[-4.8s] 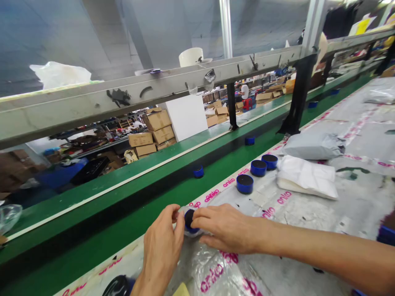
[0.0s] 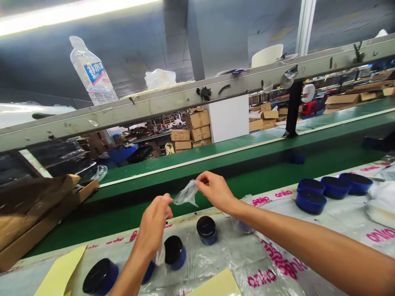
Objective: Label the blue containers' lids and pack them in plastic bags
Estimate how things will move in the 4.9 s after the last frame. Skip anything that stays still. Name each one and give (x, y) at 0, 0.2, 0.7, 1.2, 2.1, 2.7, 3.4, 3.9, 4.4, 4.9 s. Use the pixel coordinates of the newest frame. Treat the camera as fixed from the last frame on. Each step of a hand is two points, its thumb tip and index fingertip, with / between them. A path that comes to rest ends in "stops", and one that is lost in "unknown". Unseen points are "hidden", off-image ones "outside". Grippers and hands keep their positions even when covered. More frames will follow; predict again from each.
blue container with black lid: (207, 229) (207, 229) (207, 229) (208, 231) (213, 218) (210, 215) hidden hidden (205, 214) (205, 214)
clear plastic bag: (186, 194) (186, 195) (203, 213) (203, 216) (212, 214) (210, 208) hidden hidden (197, 212) (197, 212)
clear plastic bag: (160, 251) (171, 242) hidden hidden (189, 258) (187, 260) (189, 248) (165, 234) (167, 253) (159, 210)
left hand: (169, 200)/(171, 204) (180, 198)/(177, 204) (189, 227)/(193, 229) (190, 243)/(198, 246) (193, 213)/(196, 216) (197, 213)/(198, 216) (179, 218)/(174, 207) (160, 226)/(156, 240) (173, 240)/(156, 245) (152, 224)/(148, 231)
right hand: (198, 184)/(196, 184) (197, 189)/(195, 190) (218, 217)/(217, 217) (220, 230)/(223, 231) (216, 196)/(217, 200) (215, 211)/(210, 205) (187, 223)/(182, 221) (172, 213)/(174, 211) (156, 236)/(166, 231) (176, 208)/(172, 209)

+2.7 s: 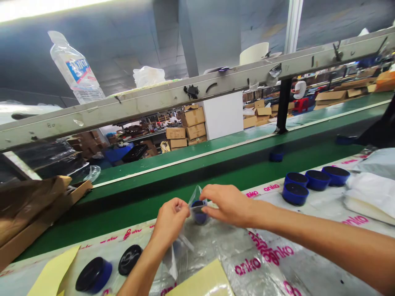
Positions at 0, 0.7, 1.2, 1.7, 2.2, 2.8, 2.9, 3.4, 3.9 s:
blue container with black lid: (176, 249) (176, 249) (176, 249) (176, 249) (176, 249) (176, 249) (176, 249) (170, 257) (171, 251)
clear plastic bag: (198, 205) hidden hidden (183, 209) stops
clear plastic bag: (177, 255) (178, 243) (156, 231) (157, 250) (151, 208) (162, 238) (162, 237) (161, 248) (168, 246)
left hand: (188, 209)/(188, 213) (168, 215)/(165, 205) (150, 224)/(147, 238) (163, 237)/(146, 243) (143, 222)/(140, 229) (147, 256)/(152, 255) (148, 258)/(152, 259) (151, 269)/(159, 274) (155, 265)/(162, 274)
right hand: (205, 207)/(201, 201) (177, 219)/(173, 218) (162, 211)/(164, 209) (147, 233)/(156, 228) (167, 206)/(163, 207) (177, 234)/(178, 236) (179, 234)/(178, 237) (182, 252)/(183, 255) (185, 251)/(184, 252)

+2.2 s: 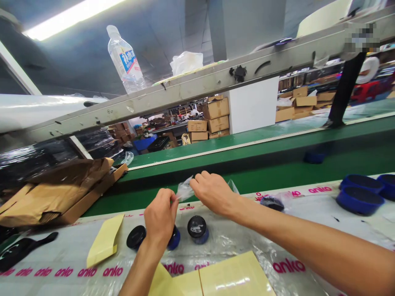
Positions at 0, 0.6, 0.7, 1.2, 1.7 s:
blue container with black lid: (197, 229) (197, 229) (197, 229) (202, 236) (201, 231)
clear plastic bag: (186, 190) (195, 218) (195, 218) (195, 226) (200, 227)
left hand: (180, 201)/(177, 206) (182, 230)/(187, 231) (183, 232)/(187, 234) (188, 242)/(195, 248) (190, 240)/(196, 249)
right hand: (201, 190)/(197, 191) (209, 217)/(209, 220) (211, 218)/(210, 221) (216, 234)/(216, 238) (217, 234)/(216, 235)

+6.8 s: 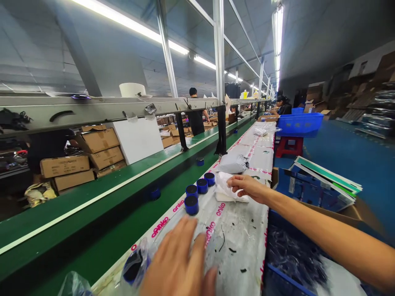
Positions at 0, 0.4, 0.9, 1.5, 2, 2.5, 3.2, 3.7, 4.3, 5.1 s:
clear plastic bag: hidden hidden (261, 160) (138, 255) hidden hidden hidden hidden hidden hidden
left hand: (217, 245)/(221, 216) (236, 201)/(232, 193) (242, 203)/(234, 191) (135, 252)/(124, 257) unknown
right hand: (227, 184)/(229, 184) (240, 177)/(240, 180) (269, 154)/(267, 157) (125, 246)/(140, 243) unknown

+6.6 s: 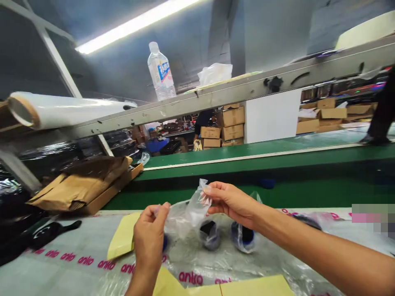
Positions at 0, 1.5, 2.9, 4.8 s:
clear plastic bag: (188, 212) (141, 236) (154, 231) (153, 244)
left hand: (170, 204)/(166, 214) (134, 233)/(124, 249) (138, 261)/(141, 262) (151, 231)/(142, 255)
right hand: (203, 190)/(207, 194) (153, 216)/(155, 215) (166, 239)/(166, 241) (161, 237)/(172, 238)

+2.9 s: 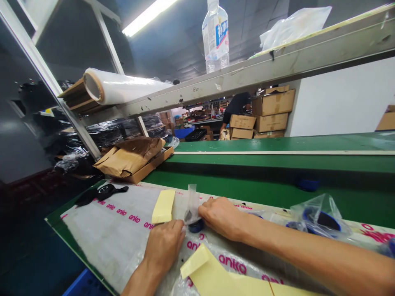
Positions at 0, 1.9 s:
clear plastic bag: (193, 206) (194, 218)
left hand: (179, 228)/(181, 230) (194, 206)/(184, 224)

